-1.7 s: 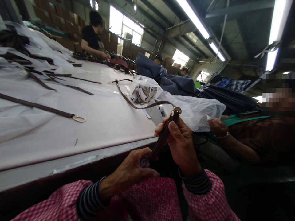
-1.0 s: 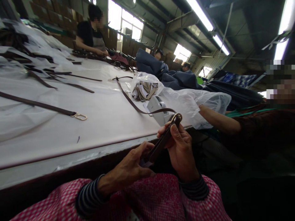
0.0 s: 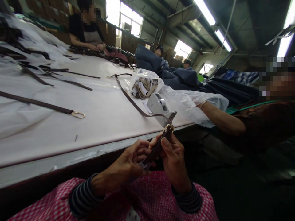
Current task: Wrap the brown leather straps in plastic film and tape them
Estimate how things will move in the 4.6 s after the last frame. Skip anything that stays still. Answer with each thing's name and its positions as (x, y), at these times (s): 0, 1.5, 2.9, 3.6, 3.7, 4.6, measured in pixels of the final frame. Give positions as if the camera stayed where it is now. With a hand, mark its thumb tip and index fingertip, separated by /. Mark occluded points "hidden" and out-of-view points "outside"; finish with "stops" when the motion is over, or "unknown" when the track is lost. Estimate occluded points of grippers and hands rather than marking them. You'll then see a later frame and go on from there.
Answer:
brown leather strap with gold hardware: (167, 124) (175, 139) (169, 131) (163, 119) (163, 120) (224, 118)
translucent plastic film sleeve: (144, 165) (143, 164) (145, 162) (143, 145) (143, 142) (162, 161)
left hand: (151, 175)/(153, 149) (152, 176)/(144, 171) (159, 172)/(149, 174) (158, 152)/(153, 151) (159, 150)/(155, 135) (170, 187)/(152, 183)
right hand: (162, 138)/(159, 138) (168, 171)/(167, 161) (164, 148)/(158, 150) (150, 141)/(151, 141) (152, 142)/(151, 140) (268, 124)/(216, 122)

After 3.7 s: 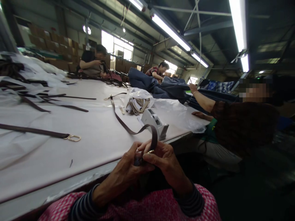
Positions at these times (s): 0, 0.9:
brown leather strap with gold hardware: (154, 135) (193, 131)
translucent plastic film sleeve: (138, 159) (157, 175)
left hand: (154, 165)/(149, 150) (165, 200)/(149, 202)
right hand: (145, 157)/(145, 155) (219, 133)/(189, 134)

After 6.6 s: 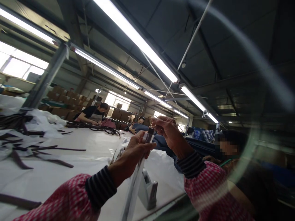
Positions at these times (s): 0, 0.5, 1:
brown leather strap with gold hardware: (139, 173) (139, 164) (143, 164)
translucent plastic film sleeve: (137, 180) (138, 167) (143, 167)
left hand: (159, 144)/(153, 137) (161, 126)/(157, 121) (169, 110)/(163, 109)
right hand: (152, 118)/(157, 126) (157, 108)/(158, 114) (161, 101)/(162, 107)

